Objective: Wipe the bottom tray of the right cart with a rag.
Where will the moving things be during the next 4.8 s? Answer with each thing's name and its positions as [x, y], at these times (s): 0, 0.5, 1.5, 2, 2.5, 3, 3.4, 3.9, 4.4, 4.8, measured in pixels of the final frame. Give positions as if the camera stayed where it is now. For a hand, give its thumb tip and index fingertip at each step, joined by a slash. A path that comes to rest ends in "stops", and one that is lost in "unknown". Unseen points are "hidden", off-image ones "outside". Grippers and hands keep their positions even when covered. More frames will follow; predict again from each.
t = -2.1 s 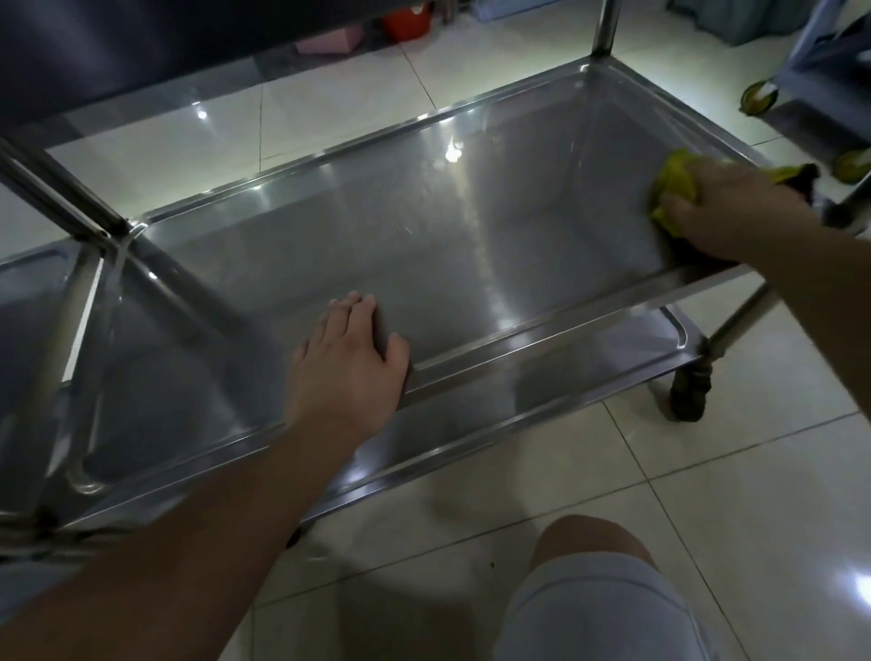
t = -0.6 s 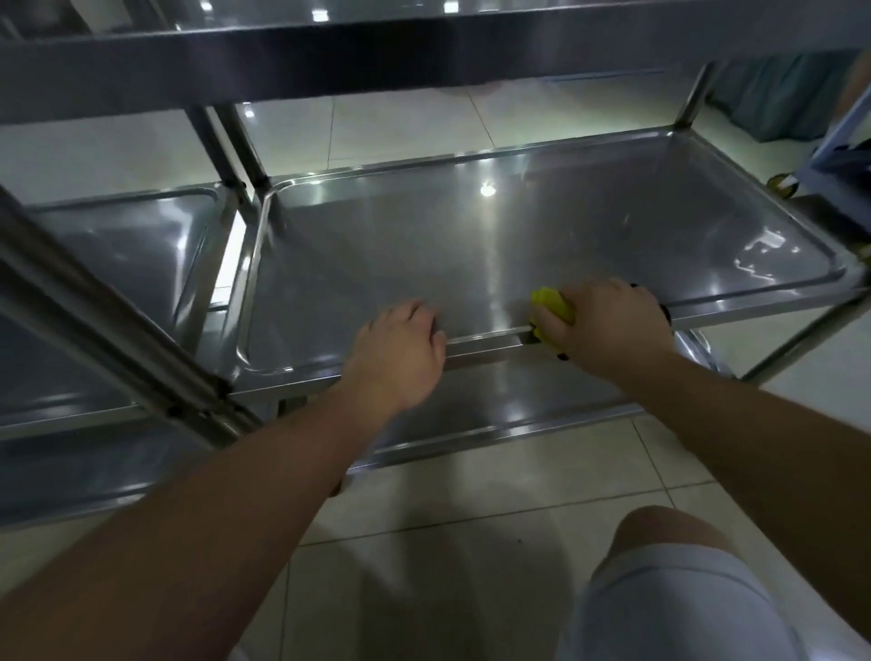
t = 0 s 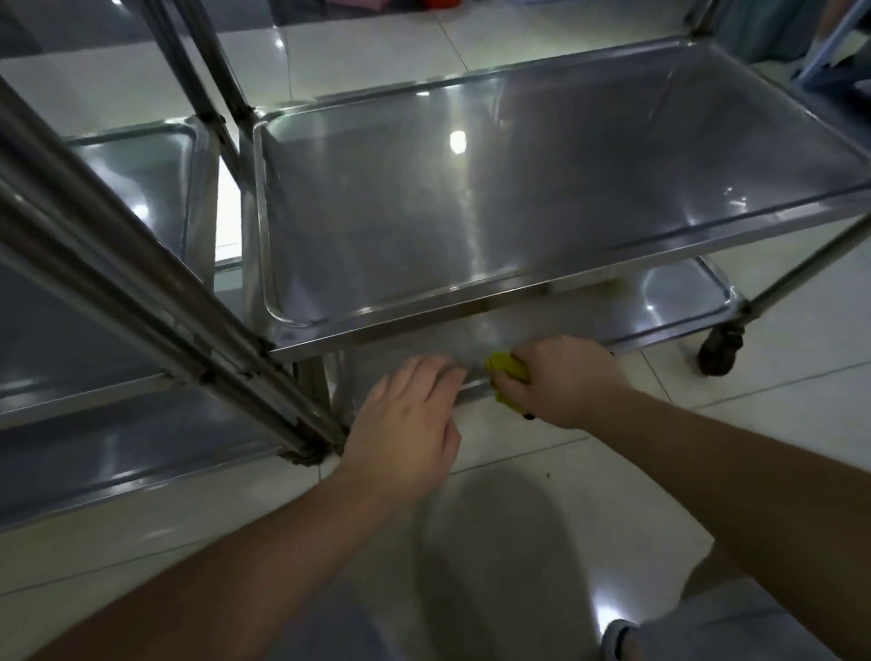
yellow and black rag: [512, 375] [469, 378] [351, 391] [432, 325] [361, 337] [484, 318] [426, 359] [489, 362] [547, 346] [526, 331]
left hand: [443, 424]/[452, 376] [428, 431]/[422, 400] [338, 431]/[322, 418] [328, 415]/[319, 409] [327, 416]/[318, 411] [330, 414]/[320, 407] [327, 414]/[315, 409] [329, 413]/[316, 408] [413, 453]/[411, 444] [484, 377]/[469, 362]
right hand: [492, 365]/[534, 381] [458, 364]/[488, 382] [338, 390]/[350, 386] [414, 337]/[414, 314] [344, 352]/[342, 324] [470, 324]/[476, 309] [410, 379]/[407, 361] [480, 381]/[465, 350] [534, 361]/[524, 336] [509, 342]/[501, 319]

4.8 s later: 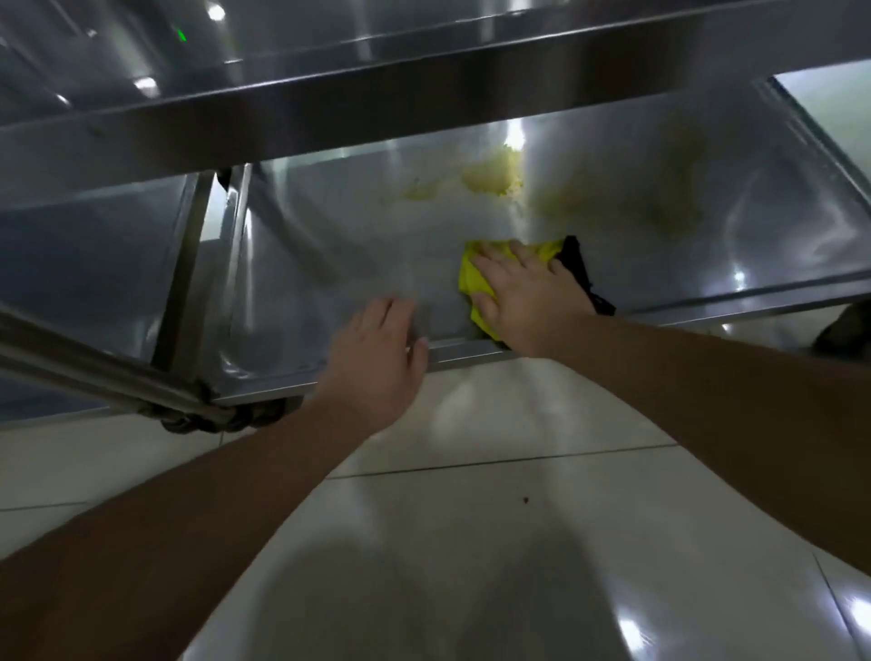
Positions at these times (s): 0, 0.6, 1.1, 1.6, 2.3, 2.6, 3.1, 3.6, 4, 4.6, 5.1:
yellow and black rag: [510, 277] [639, 210] [533, 231] [673, 236] [835, 208] [716, 252] [698, 257] [750, 263] [598, 306] [690, 363] hidden
left hand: [421, 340]/[409, 316] [447, 323]/[422, 286] [441, 330]/[419, 306] [445, 327]/[422, 294] [443, 330]/[422, 295] [442, 328]/[420, 293] [441, 328]/[421, 293] [440, 329]/[421, 296] [446, 325]/[424, 293] [447, 379]/[428, 319] unknown
right hand: [476, 290]/[477, 256] [593, 209]/[621, 193] [503, 244]/[497, 213] [634, 240]/[638, 221] [792, 204]/[831, 185] [683, 257]/[709, 231] [669, 262]/[674, 230] [752, 255]/[772, 271] [587, 288]/[616, 313] [656, 318]/[756, 405] unknown

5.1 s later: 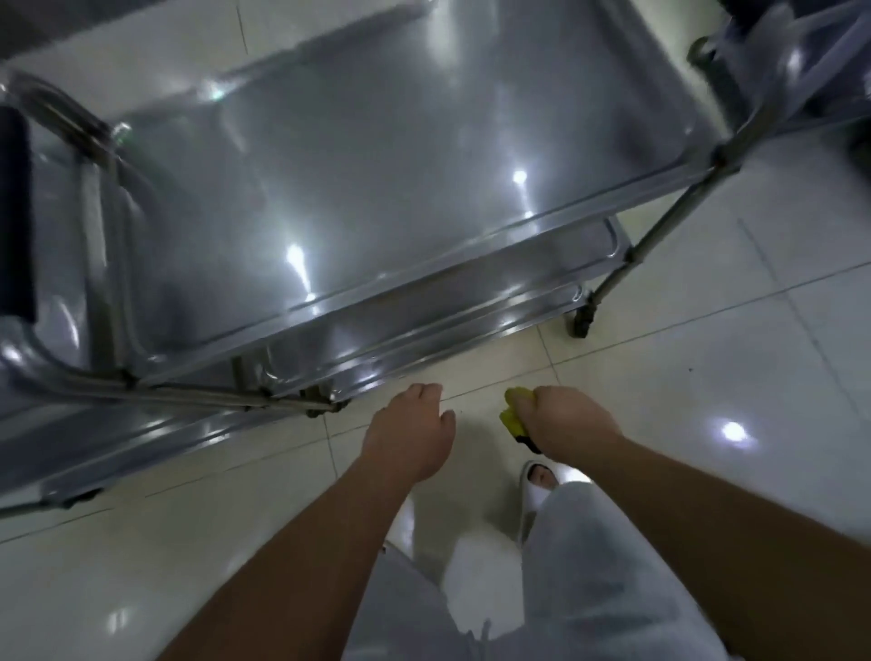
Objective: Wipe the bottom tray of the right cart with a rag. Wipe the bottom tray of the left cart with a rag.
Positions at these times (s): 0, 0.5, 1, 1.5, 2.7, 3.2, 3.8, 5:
yellow and black rag: [519, 416] [801, 340] outside outside outside outside outside outside
left hand: [447, 406]/[437, 382] [636, 307]/[609, 279] outside outside outside outside outside outside
right hand: [519, 394]/[537, 425] [802, 301]/[817, 369] outside outside outside outside outside outside

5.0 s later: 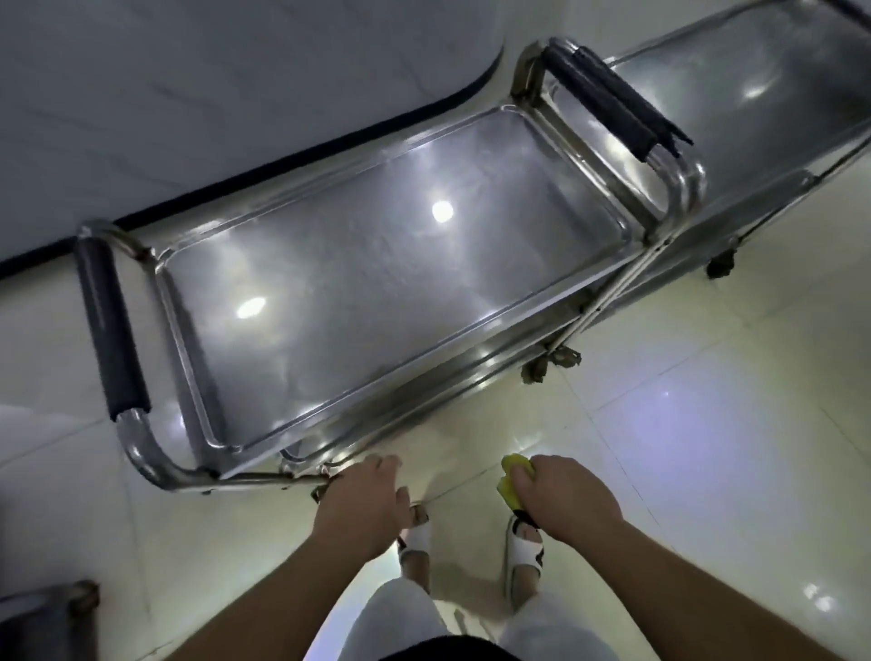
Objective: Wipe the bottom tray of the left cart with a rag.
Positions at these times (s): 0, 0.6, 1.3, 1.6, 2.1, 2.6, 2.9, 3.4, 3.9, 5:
yellow and black rag: [516, 481] [442, 480] [375, 465] [353, 456] [336, 453] [384, 373] [329, 408] [390, 374] [340, 445] [430, 395]
left hand: [404, 480]/[399, 454] [371, 539]/[361, 524] [340, 495]/[335, 487] [328, 486]/[318, 490] [314, 468]/[318, 474] [314, 472]/[317, 476] [315, 472]/[316, 476] [313, 472]/[316, 474] [313, 472]/[314, 473] [397, 431]/[394, 425]
right hand: [517, 458]/[535, 501] [436, 465]/[455, 484] [366, 459]/[384, 461] [348, 450]/[361, 454] [325, 468]/[319, 451] [369, 381]/[378, 365] [318, 421]/[316, 405] [372, 383]/[383, 370] [332, 460]/[325, 444] [419, 403]/[415, 385]

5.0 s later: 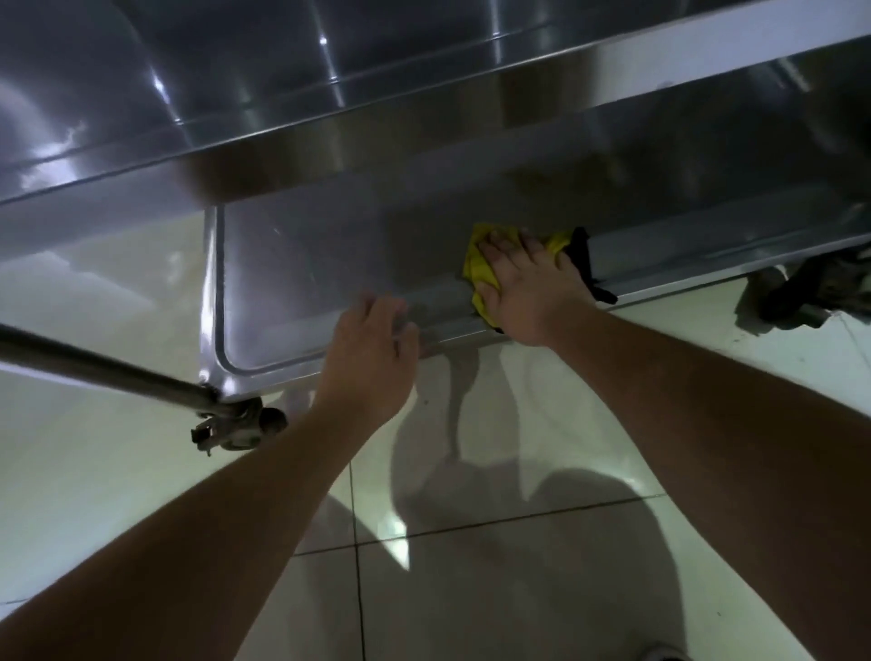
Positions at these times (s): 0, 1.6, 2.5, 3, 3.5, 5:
yellow and black rag: [517, 266] [724, 165] [811, 169] [615, 163] [777, 140] [465, 410]
left hand: [403, 322]/[403, 312] [451, 301]/[433, 264] [450, 305]/[430, 269] [447, 305]/[428, 270] [449, 303]/[429, 268] [381, 374]/[387, 354]
right hand: [482, 276]/[485, 238] [679, 160]/[702, 130] [763, 170]/[790, 140] [582, 174]/[576, 140] [741, 140]/[759, 113] [450, 401]/[483, 419]

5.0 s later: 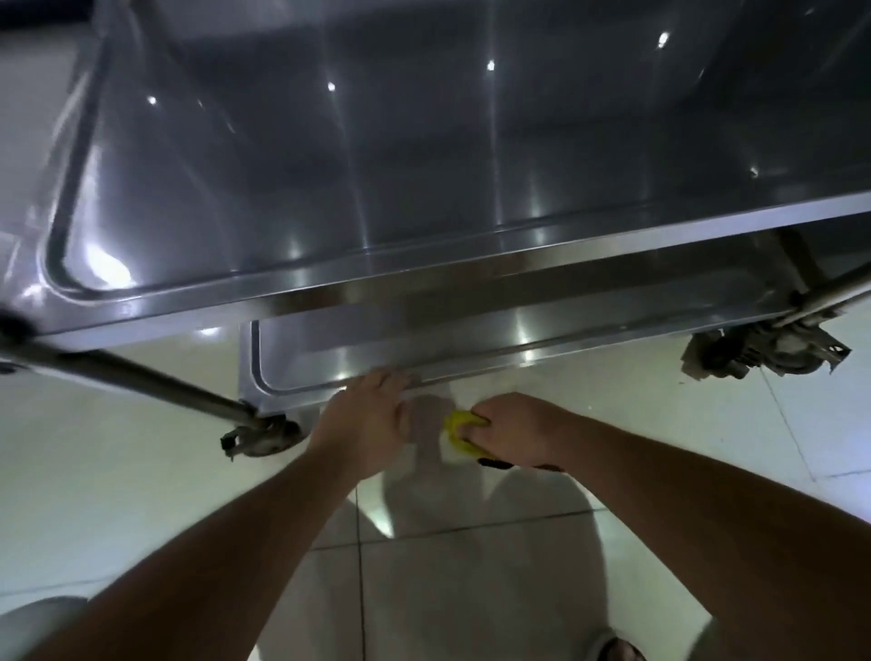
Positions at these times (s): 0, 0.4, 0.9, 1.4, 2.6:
yellow and black rag: [470, 435] [482, 571] hidden hidden hidden
left hand: [405, 403]/[405, 384] [329, 567]/[333, 531] unknown
right hand: [458, 428]/[483, 442] [464, 542]/[503, 587] unknown

